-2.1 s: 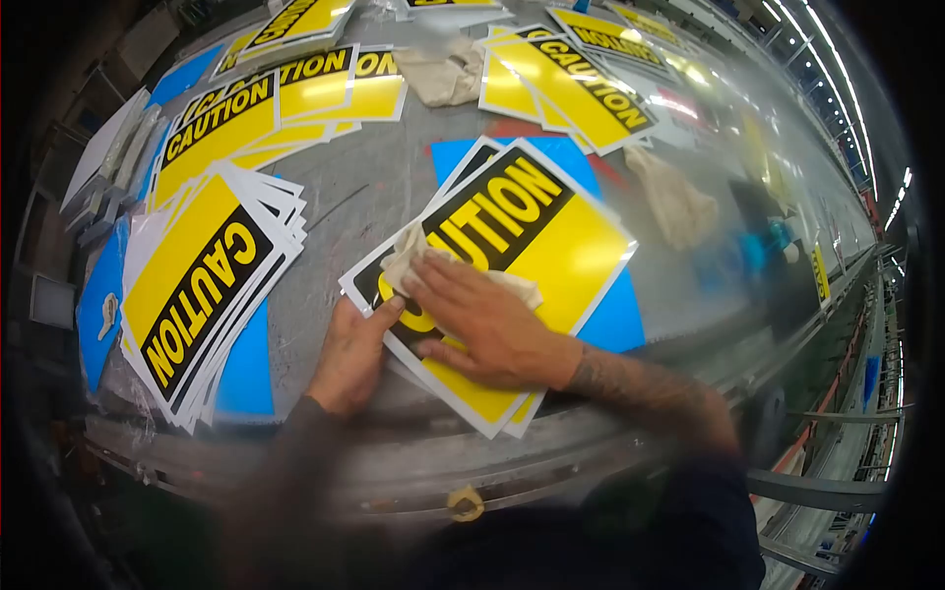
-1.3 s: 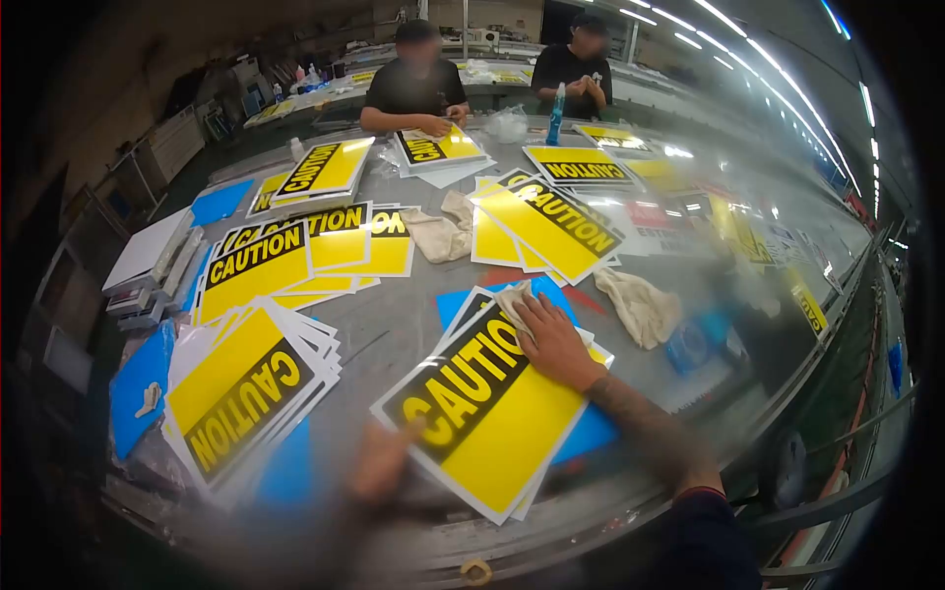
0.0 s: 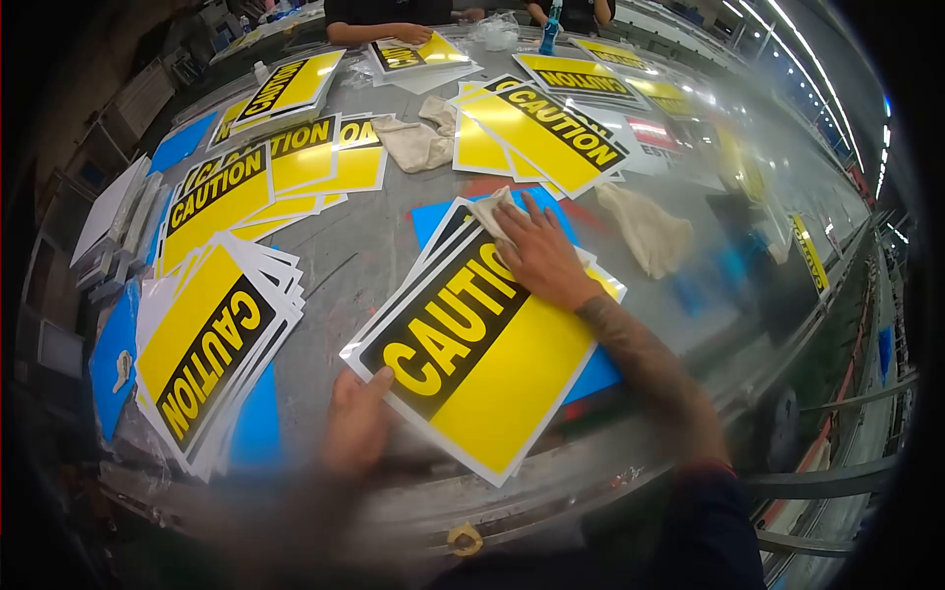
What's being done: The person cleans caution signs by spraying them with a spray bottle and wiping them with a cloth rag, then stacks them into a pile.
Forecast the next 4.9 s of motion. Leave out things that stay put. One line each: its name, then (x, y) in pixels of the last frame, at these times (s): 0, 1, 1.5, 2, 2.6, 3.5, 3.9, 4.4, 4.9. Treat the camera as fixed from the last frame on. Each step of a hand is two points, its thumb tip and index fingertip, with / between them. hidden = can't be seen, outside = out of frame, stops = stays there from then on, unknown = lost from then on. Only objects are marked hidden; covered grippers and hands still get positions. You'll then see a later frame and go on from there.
white cloth rag: (495, 214) (523, 281) (511, 284) (472, 308) (374, 348) (399, 336) (376, 346) (455, 275) (453, 324)
yellow caution sign: (480, 348) (494, 344) (499, 337) (497, 334) (502, 329) (527, 329) (517, 320) (493, 325) (490, 334)
left hand: (386, 368)/(387, 343) (393, 369)/(392, 343) (387, 365)/(397, 353) (416, 389)/(414, 346) (410, 388)/(401, 345) (408, 398)/(402, 342) (410, 401)/(402, 350) (418, 394)/(412, 340) (415, 393)/(412, 344)
right hand: (499, 246)/(499, 209) (535, 302)/(535, 256) (515, 331)/(514, 278) (493, 364)/(480, 306) (410, 389)/(374, 350) (412, 390)/(379, 350) (415, 390)/(376, 347) (472, 315)/(454, 272) (486, 362)/(463, 327)

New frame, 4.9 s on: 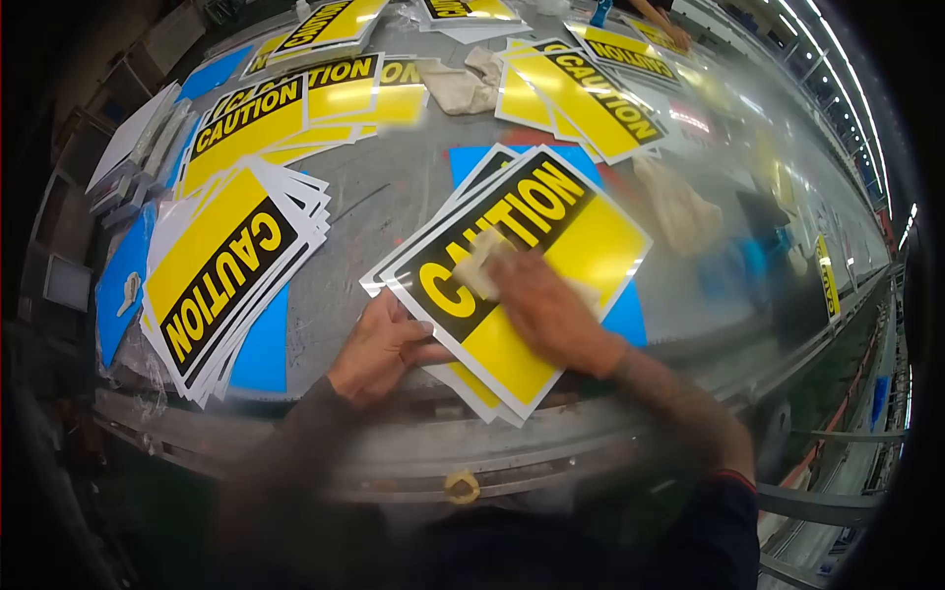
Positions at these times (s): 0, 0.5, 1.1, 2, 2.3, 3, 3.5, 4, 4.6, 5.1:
white cloth rag: (481, 263) (496, 293) (557, 209) (561, 185) (569, 170) (526, 155) (533, 153) (393, 275) (474, 235) (474, 299)
yellow caution sign: (517, 277) (522, 266) (519, 265) (522, 265) (526, 267) (518, 273) (518, 275) (518, 266) (529, 274) (534, 267)
left hand: (434, 326)/(437, 278) (439, 331)/(436, 274) (440, 329)/(439, 284) (469, 347)/(469, 300) (468, 348)/(467, 303) (464, 346)/(460, 305) (467, 340)/(465, 302) (462, 331)/(465, 299) (466, 337)/(471, 298) (469, 335)/(464, 295)
right hand: (508, 305)/(491, 266) (532, 314)/(512, 280) (571, 238)/(567, 210) (569, 215)/(567, 191) (565, 204)/(564, 176) (537, 184)/(526, 161) (543, 179)/(539, 150) (428, 299)/(400, 268) (488, 281)/(473, 238) (506, 346)/(475, 309)

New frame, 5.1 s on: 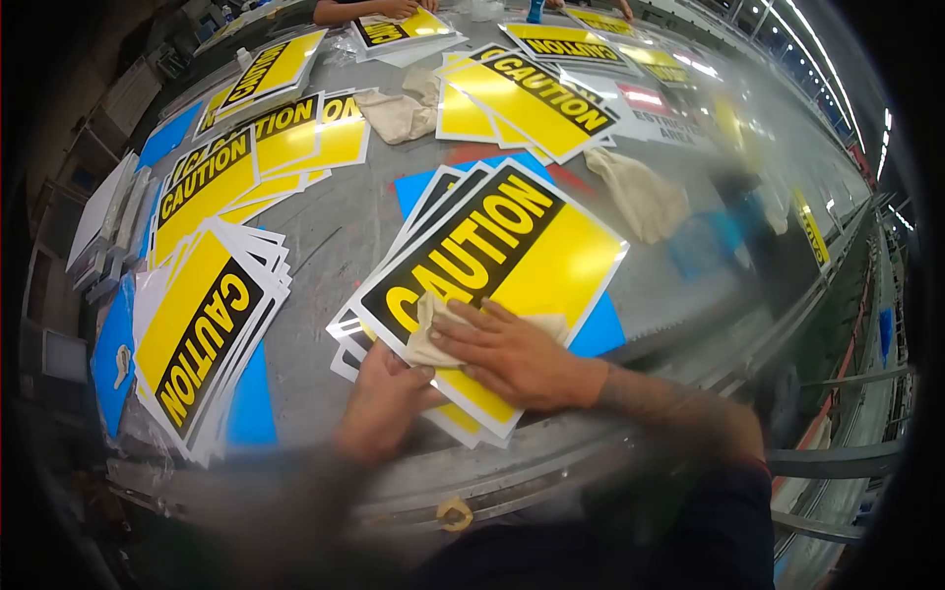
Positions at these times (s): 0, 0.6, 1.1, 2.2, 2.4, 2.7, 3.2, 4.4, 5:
white cloth rag: (434, 330) (457, 317) (487, 251) (448, 210) (496, 165) (522, 146) (604, 336) (403, 337) (473, 215)
yellow caution sign: (490, 288) (494, 292) (494, 289) (484, 289) (481, 293) (445, 283) (409, 267) (462, 299) (439, 307)
left hand: (435, 367)/(427, 327) (436, 367)/(428, 328) (433, 370)/(426, 330) (430, 370)/(425, 334) (429, 366)/(425, 333) (355, 393)/(352, 333) (310, 108)/(339, 71) (411, 366)/(413, 344) (410, 375)/(415, 352)
right hand: (474, 372)/(437, 340) (496, 347)/(468, 318) (506, 279)/(488, 252) (471, 229)/(451, 198) (510, 180)/(499, 156) (542, 147)/(537, 141) (554, 295)/(505, 288) (449, 399)/(416, 362) (508, 259)/(489, 231)

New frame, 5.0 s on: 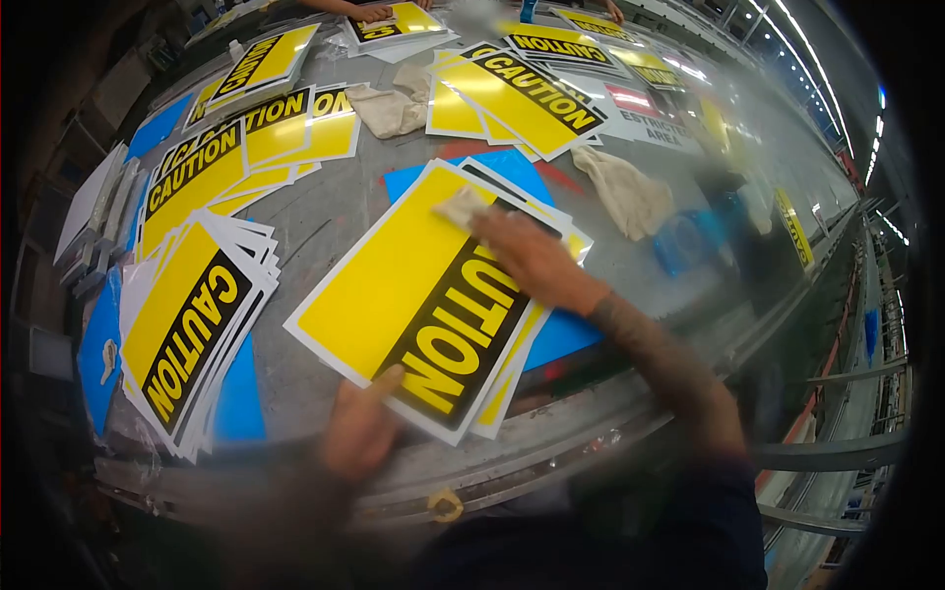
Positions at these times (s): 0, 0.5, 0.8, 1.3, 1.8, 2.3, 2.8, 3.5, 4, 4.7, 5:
white cloth rag: (462, 209) (367, 348) (470, 201) (539, 167) (580, 179) (487, 257) (491, 250) (635, 220) (610, 381) (601, 388) (585, 233)
yellow caution sign: (428, 298) (427, 290) (421, 295) (200, 251) (188, 312) stops
yellow caution sign: (512, 372) (512, 372) (512, 372) (512, 372) (512, 372) (462, 296) (477, 291) (486, 191) (459, 301) (491, 240) (445, 245)
left hand: (399, 366)/(403, 343) (394, 387)/(403, 345) (409, 397)/(412, 347) (138, 387)/(125, 350) (136, 389)/(107, 374) (370, 350)/(323, 305) (323, 300)/(325, 265) (119, 315)/(136, 231) (170, 122)/(212, 120) (392, 308)/(402, 282) (333, 306)/(365, 290)
right hand: (496, 253)/(477, 225) (430, 398)/(387, 364) (508, 247)/(486, 215) (560, 201)/(544, 171) (583, 192)/(578, 157) (511, 305)/(494, 267) (511, 302)/(496, 266) (693, 164)/(618, 160) (567, 360)/(526, 353) (570, 408)/(556, 408) (592, 251)/(581, 204)

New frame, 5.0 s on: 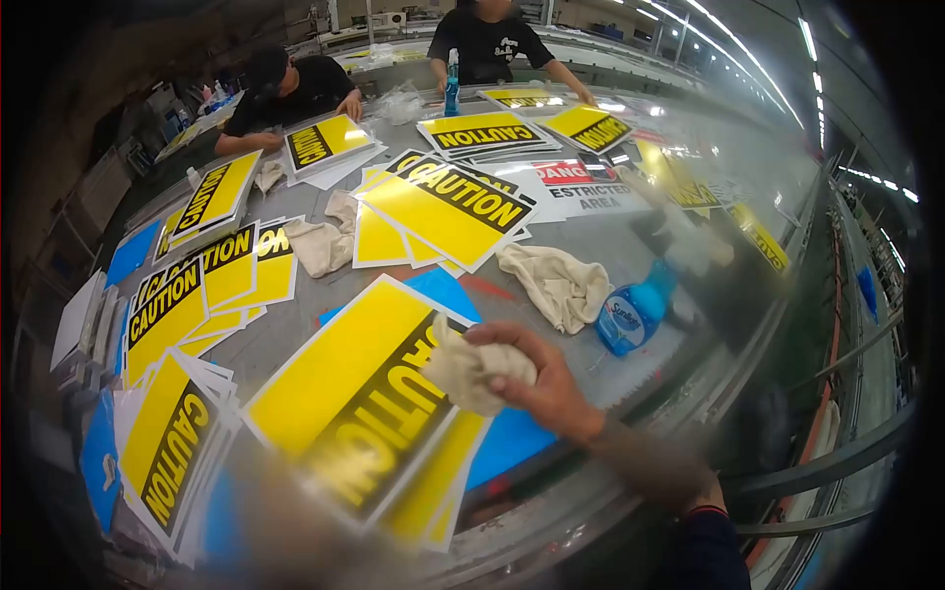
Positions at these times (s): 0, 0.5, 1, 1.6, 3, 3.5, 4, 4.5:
white cloth rag: (475, 369) (407, 393) (397, 399) hidden (342, 446) (389, 348) (413, 315) (402, 343)
yellow caution sign: (362, 391) (373, 381) (366, 392) (363, 398) (361, 405) (359, 417) (371, 408) (368, 405)
left hand: (280, 449)/(309, 431) (286, 451)/(333, 435) (304, 452)/(337, 439) (306, 453)/(335, 438) (300, 449)/(344, 439) (348, 479)/(354, 458) (354, 483)/(353, 463) (355, 487)/(353, 469)
right hand: (482, 387)/(470, 338) (432, 445)/(404, 397) (432, 444)/(402, 402) unknown

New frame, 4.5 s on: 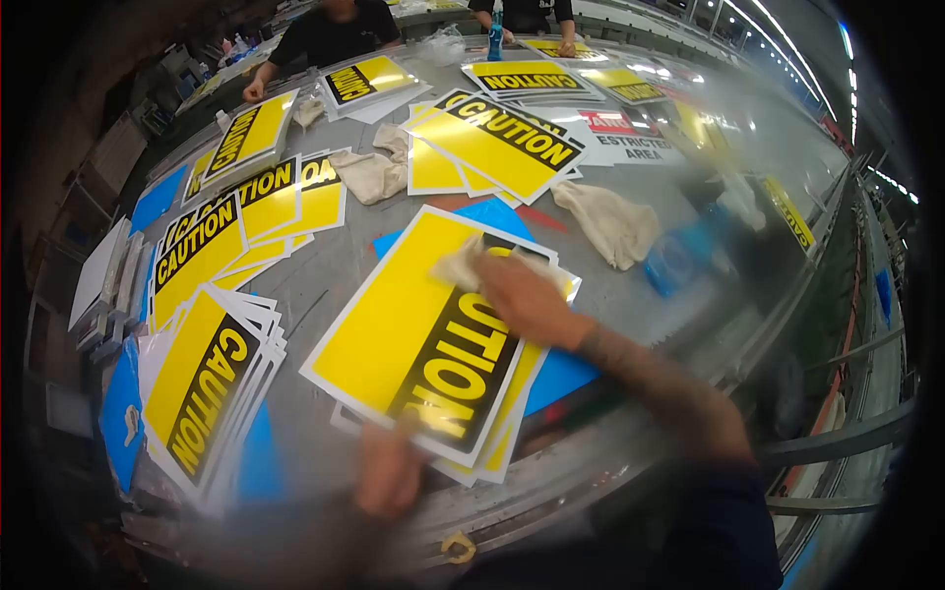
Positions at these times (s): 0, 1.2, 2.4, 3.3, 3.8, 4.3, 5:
white cloth rag: (465, 265) (503, 257) (462, 362) (429, 296) (423, 382) (391, 373) (477, 226)
left hand: (414, 413)/(410, 396) (438, 426)/(447, 405) (437, 417)/(435, 393) (426, 412)/(434, 389) (425, 452)/(426, 400) (425, 425)/(424, 384) (426, 435)/(421, 395)
right hand: (487, 300)/(476, 266) (505, 310)/(499, 261) (497, 389)/(473, 357) (454, 336)/(429, 298) (430, 425)/(392, 396) (428, 402)/(393, 371) (485, 254)/(475, 223)

